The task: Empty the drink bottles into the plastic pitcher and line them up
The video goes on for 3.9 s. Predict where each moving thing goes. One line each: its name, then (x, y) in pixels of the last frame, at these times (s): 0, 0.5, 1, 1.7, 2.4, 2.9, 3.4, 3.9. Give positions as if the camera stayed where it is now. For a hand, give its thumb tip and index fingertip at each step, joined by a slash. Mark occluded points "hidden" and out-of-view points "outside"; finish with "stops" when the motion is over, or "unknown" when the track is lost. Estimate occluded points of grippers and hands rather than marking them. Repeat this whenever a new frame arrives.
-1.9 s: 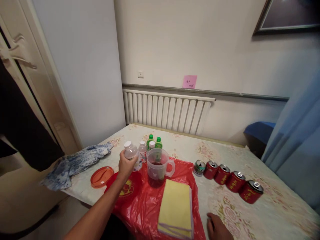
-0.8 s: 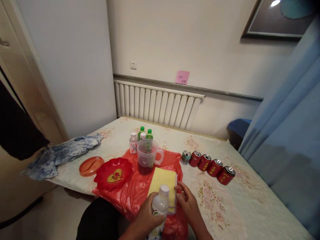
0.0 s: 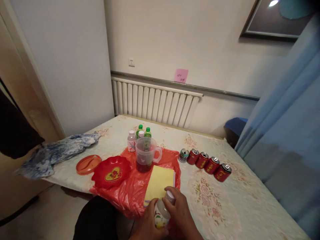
clear bottle with white and yellow label: (162, 213) (161, 215) (159, 218) (157, 218) (157, 220) (152, 219) (146, 218) (145, 217)
white bottle cap: (170, 195) (170, 199) (170, 201) (169, 201) (169, 200) (170, 189) (167, 177) (166, 178)
left hand: (164, 231)/(162, 200) (161, 229)/(160, 206) (157, 235)/(161, 209) (155, 236)/(159, 209) (154, 238)/(158, 214) (149, 238)/(154, 210) (145, 231)/(147, 205) (145, 226)/(146, 203)
right hand: (165, 198)/(164, 190) (165, 202)/(164, 193) (167, 205)/(165, 193) (171, 208)/(166, 196) (168, 207)/(164, 196) (170, 184)/(169, 186) (167, 173)/(168, 172) (162, 195)/(158, 186)

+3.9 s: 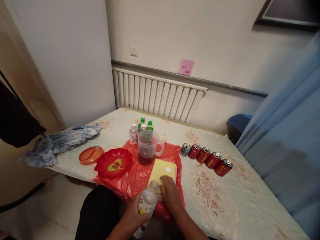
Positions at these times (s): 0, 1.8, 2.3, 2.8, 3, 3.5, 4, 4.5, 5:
clear bottle with white and yellow label: (146, 207) (136, 198) (135, 197) (128, 194) (128, 197) (136, 205) (150, 197) (154, 196) (157, 198)
clear plastic pitcher: (147, 147) hidden (144, 147) (144, 148) (146, 146) (159, 147) (189, 178) (195, 191) (195, 193)
left hand: (147, 215)/(148, 193) (137, 209)/(137, 188) (134, 210)/(136, 188) (128, 200)/(132, 185) (128, 202)/(133, 186) (141, 206)/(139, 187) (152, 210)/(150, 185) (155, 211)/(154, 186) (158, 213)/(155, 187)

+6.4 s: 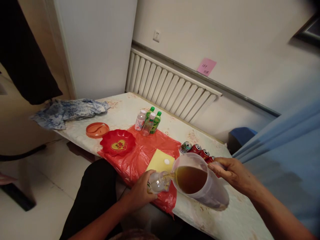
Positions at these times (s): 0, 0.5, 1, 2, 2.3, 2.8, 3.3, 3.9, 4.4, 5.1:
clear bottle with white and yellow label: (157, 183) (156, 183) (157, 183) (156, 183) (156, 183) (151, 182) (145, 182) (142, 177) (148, 179) (155, 182)
white bottle cap: (167, 161) (167, 161) (167, 161) (167, 161) (167, 161) (167, 161) (167, 161) (167, 161) (167, 161) (172, 170)
clear plastic pitcher: (198, 181) (198, 181) (199, 181) (196, 181) (194, 181) (182, 168) (157, 137) (150, 138) stops
left hand: (153, 196)/(156, 172) (152, 196)/(155, 173) (152, 196)/(155, 172) (152, 196)/(155, 173) (152, 196)/(154, 173) (149, 195)/(151, 173) (144, 194)/(147, 172) (144, 188)/(145, 169) (147, 192)/(149, 171) (153, 195)/(156, 175)
right hand: (208, 164)/(220, 175) (206, 165)/(218, 176) (206, 166)/(220, 176) (203, 165)/(216, 175) (202, 166)/(214, 176) (197, 152)/(205, 163) (174, 132)/(175, 139) (165, 137)/(162, 142) (167, 164)/(169, 156) (174, 175)/(170, 166)

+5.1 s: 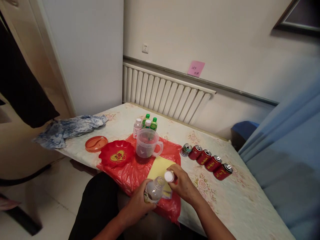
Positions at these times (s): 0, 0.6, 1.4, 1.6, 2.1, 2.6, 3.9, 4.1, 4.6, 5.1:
clear bottle with white and yellow label: (154, 191) (158, 195) (159, 197) (160, 194) (167, 184) (177, 182) (197, 171) (195, 167) (189, 155) (188, 157)
white bottle cap: (170, 176) (170, 185) (170, 188) (171, 185) (175, 172) (185, 171) (206, 161) (203, 156) (196, 146) (194, 148)
left hand: (153, 205)/(155, 183) (157, 209)/(159, 188) (159, 209)/(162, 188) (160, 208)/(163, 186) (170, 196)/(169, 174) (179, 194)/(177, 172) (144, 170)/(143, 175) stops
right hand: (172, 180)/(167, 172) (170, 192)/(166, 182) (172, 193)/(163, 187) (171, 192)/(163, 179) (173, 197)/(173, 175) (175, 194)/(176, 182) (194, 173)/(199, 170) (192, 168)/(197, 165) (187, 157)/(191, 152) (184, 161)/(189, 158)

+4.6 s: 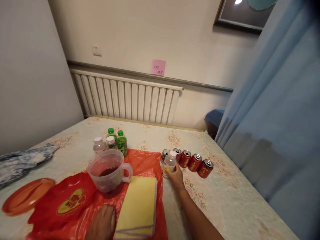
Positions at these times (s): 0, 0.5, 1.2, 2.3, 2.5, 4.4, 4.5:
clear bottle with white and yellow label: (169, 165) (169, 167) (168, 164) (167, 163) (167, 163) (157, 168) (157, 168)
clear bottle with green neck band: (112, 147) (112, 147) (112, 147) (112, 147) (112, 147) (125, 151) (130, 153)
white bottle cap: (110, 139) (110, 139) (110, 139) (110, 139) (110, 139) (126, 142) (132, 141)
right hand: (167, 169)/(171, 161) (165, 174)/(171, 167) (165, 172)/(169, 165) (163, 171)/(168, 167) (163, 171)/(168, 166) (126, 146)/(121, 143) (131, 145)/(127, 142)

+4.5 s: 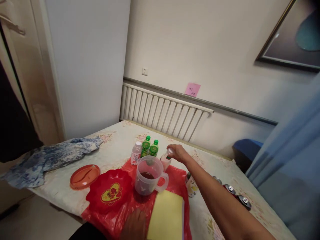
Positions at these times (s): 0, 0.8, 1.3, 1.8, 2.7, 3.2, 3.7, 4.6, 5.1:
clear plastic pitcher: (149, 177) (149, 177) (149, 177) (149, 177) (149, 177) (148, 177) (154, 172) outside outside
clear bottle with green neck band: (165, 161) (177, 218) (173, 231) (162, 239) outside outside outside outside outside
white bottle cap: (170, 151) (197, 198) (194, 207) (182, 206) (174, 217) stops
left hand: (141, 220)/(145, 218) outside/(166, 200) outside/(166, 218) outside/(159, 231) outside/(139, 237) outside outside outside outside
right hand: (170, 155)/(166, 150) (195, 208)/(193, 204) (187, 210)/(192, 213) (179, 210)/(175, 208) (173, 192)/(171, 193) (164, 173)/(165, 184) (173, 167)/(174, 177) (240, 218)/outside (247, 231)/outside

